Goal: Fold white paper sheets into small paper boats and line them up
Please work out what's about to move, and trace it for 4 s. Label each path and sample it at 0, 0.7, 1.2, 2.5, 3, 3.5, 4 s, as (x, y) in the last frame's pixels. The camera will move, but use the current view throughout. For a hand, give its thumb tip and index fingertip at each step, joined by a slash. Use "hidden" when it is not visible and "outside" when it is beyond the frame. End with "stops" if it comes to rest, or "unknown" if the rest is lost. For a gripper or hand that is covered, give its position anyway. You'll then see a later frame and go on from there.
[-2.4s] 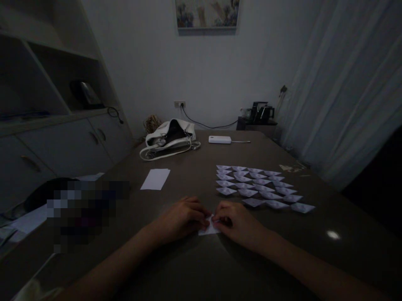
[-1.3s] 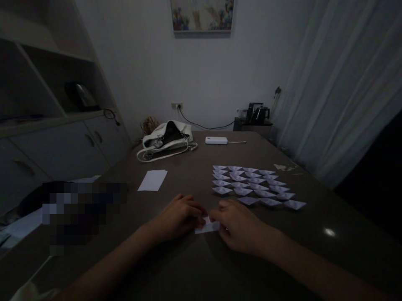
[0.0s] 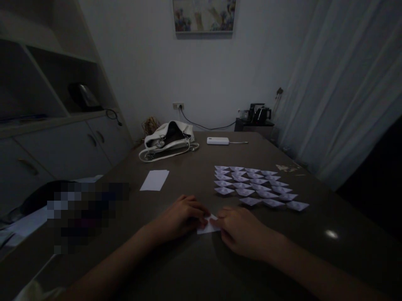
left hand: (203, 225)/(205, 228) (205, 222)/(212, 220) (207, 220)/(215, 218) (206, 231)/(207, 223) stops
right hand: (223, 232)/(214, 227) (222, 236)/(214, 231) (219, 234)/(216, 233) (218, 228)/(216, 231) (215, 223)/(214, 226) (215, 219)/(215, 224) (216, 219)/(214, 222)

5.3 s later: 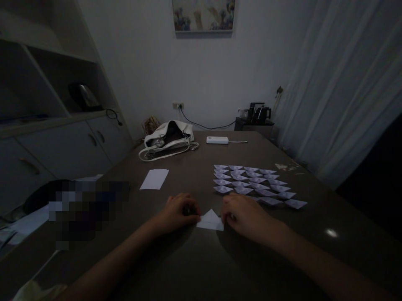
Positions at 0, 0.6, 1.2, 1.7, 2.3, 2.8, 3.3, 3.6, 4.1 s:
left hand: (201, 219)/(199, 215) (200, 218)/(197, 215) (179, 192)/(177, 195) (174, 192)/(175, 192) (177, 194)/(177, 197) (175, 195)/(170, 204) (114, 181)/(118, 174) (111, 188)/(114, 177) (102, 185)/(98, 184)
right hand: (231, 217)/(223, 225) (223, 225)/(218, 231) (223, 226)/(205, 223) (225, 227)/(218, 231) (223, 227)/(209, 226) (224, 227)/(212, 228) stops

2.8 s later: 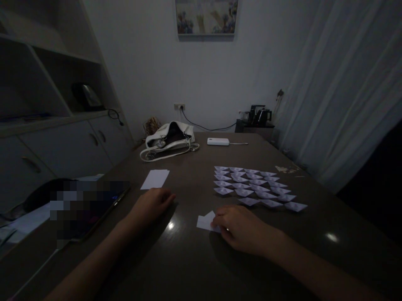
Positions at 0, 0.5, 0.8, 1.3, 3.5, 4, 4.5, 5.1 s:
left hand: (176, 195)/(171, 205) (115, 181)/(119, 174) (113, 188)/(115, 177) (103, 184)/(100, 184) unknown
right hand: (225, 229)/(213, 229) (224, 229)/(212, 230) (223, 230)/(211, 230) (225, 229)/(214, 230) (225, 230)/(213, 231) (225, 230)/(214, 232) (224, 228)/(215, 232) (234, 224)/(228, 229)

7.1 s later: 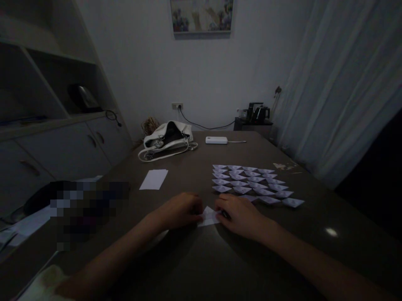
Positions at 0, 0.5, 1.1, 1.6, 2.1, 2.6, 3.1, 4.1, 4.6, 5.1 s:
partly folded white paper: (209, 217) (208, 205) (207, 198) (207, 198) (207, 200) (207, 203) (209, 204) (207, 205) (206, 207) (207, 210)
left hand: (201, 218)/(201, 215) (203, 206)/(202, 204) (204, 205)/(205, 199) (204, 204)/(207, 194) (203, 204)/(206, 198) (204, 203)/(207, 201) (206, 202)/(209, 202) (205, 203)/(206, 204) (203, 202)/(203, 205) (206, 206)/(205, 209)
right hand: (220, 215)/(219, 213) (217, 205)/(215, 205) (212, 203)/(209, 198) (210, 204)/(209, 198) (210, 206)/(208, 199) (210, 202)/(206, 200) (212, 199)/(207, 201) (210, 201)/(205, 203) (210, 199)/(210, 210) (210, 204)/(209, 212)

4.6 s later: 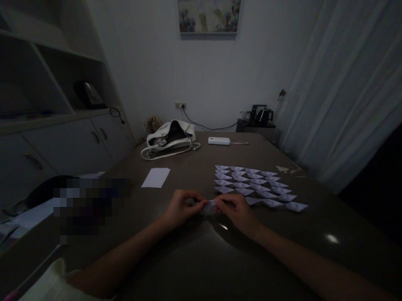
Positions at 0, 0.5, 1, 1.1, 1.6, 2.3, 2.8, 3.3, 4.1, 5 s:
left hand: (207, 202)/(206, 205) (210, 206)/(208, 209) (210, 208)/(209, 211) (210, 206)/(209, 209) (210, 207)/(210, 211) (208, 208)/(208, 211) (209, 209)/(209, 212) (209, 208)/(209, 213) (208, 205)/(207, 209) (204, 197)/(199, 208)
right hand: (214, 200)/(214, 210) (214, 204)/(212, 212) (214, 206)/(212, 209) (215, 204)/(213, 207) (216, 206)/(214, 209) (216, 206)/(216, 210) (215, 208)/(215, 212) (214, 207)/(214, 212) (214, 205)/(216, 213) (220, 195)/(221, 210)

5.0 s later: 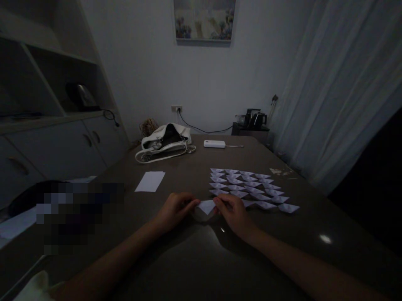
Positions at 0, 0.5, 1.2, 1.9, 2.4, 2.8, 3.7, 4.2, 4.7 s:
partly folded white paper: (207, 207) (207, 207) (207, 203) (206, 207) (206, 209) (205, 209) (209, 212) (210, 208) (212, 214)
left hand: (198, 200)/(193, 211) (199, 200)/(192, 211) (201, 200)/(201, 206) (208, 218)/(204, 211) (208, 216)/(206, 206) (207, 213)/(207, 205) (208, 217)/(210, 207) (206, 214)/(210, 204) (207, 218)/(211, 207)
right hand: (213, 198)/(215, 213) (214, 198)/(216, 214) (213, 196)/(212, 205) (205, 210)/(206, 196) (206, 211)/(205, 197) (206, 209)/(205, 196) (208, 212)/(205, 197) (207, 210)/(206, 197) (208, 215)/(204, 201)

